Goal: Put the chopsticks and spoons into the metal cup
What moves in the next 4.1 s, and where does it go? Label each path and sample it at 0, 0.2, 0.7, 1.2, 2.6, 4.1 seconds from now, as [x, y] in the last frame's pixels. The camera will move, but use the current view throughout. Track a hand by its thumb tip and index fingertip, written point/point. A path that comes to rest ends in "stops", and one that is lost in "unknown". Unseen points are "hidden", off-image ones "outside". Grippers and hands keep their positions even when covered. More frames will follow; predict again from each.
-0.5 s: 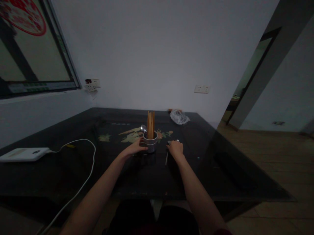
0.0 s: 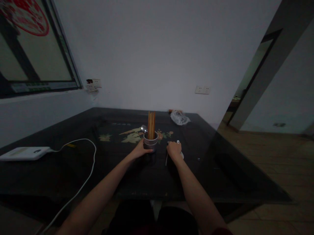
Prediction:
long metal spoon: [167, 155] [167, 155] [165, 143] [173, 128] [156, 130] [158, 130]
right hand: [169, 146]/[169, 147] [168, 146]/[169, 146] [166, 135]/[166, 139] [178, 123]/[176, 126] [157, 131]/[157, 133] [171, 133]/[169, 136]

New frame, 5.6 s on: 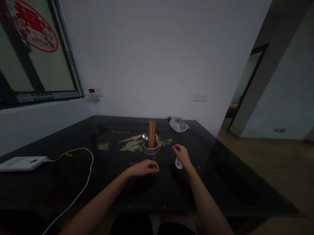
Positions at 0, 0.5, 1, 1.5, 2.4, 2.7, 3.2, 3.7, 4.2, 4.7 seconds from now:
white ceramic spoon: [179, 163] [179, 162] [181, 163] [180, 162] [162, 151] [143, 134] [149, 139] [153, 142] [152, 143] [155, 145]
left hand: [158, 171]/[158, 173] [178, 159]/[180, 160] [179, 160]/[180, 159] [176, 160]/[176, 160] [163, 149]/[162, 151] [144, 132]/[143, 132] [148, 138]/[148, 138] [150, 141]/[149, 141] [150, 142]/[149, 144] [151, 142]/[151, 142]
right hand: [173, 147]/[172, 150] [181, 147]/[180, 148] [182, 147]/[181, 148] [182, 147]/[180, 148] [177, 149]/[175, 150] [166, 148]/[165, 150] [148, 156]/[154, 141] stops

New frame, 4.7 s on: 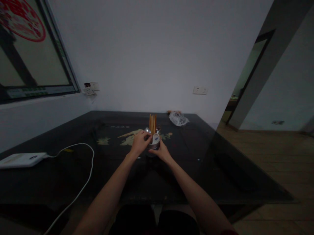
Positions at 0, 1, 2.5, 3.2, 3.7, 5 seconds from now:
metal cup: [154, 146] [153, 146] [153, 147] [152, 147] [152, 147] [188, 145]
long metal spoon: [158, 132] [158, 132] [158, 132] [158, 132] [159, 132] [194, 132]
white ceramic spoon: [156, 139] [155, 140] [155, 140] [155, 140] [156, 140] [191, 141]
round metal spoon: [148, 132] [148, 133] [149, 132] [149, 132] [150, 133] [184, 132]
bunch of wooden chopsticks: [153, 125] [153, 125] [153, 125] [154, 126] [154, 126] [190, 126]
left hand: [151, 137]/[152, 136] [152, 137]/[152, 137] [147, 133]/[149, 133] [144, 142]/[147, 140] [146, 143]/[150, 142] unknown
right hand: [149, 151]/[155, 137] [149, 152]/[154, 137] [149, 152]/[155, 138] [149, 153]/[155, 138] [149, 154]/[154, 142] [185, 152]/[187, 142]

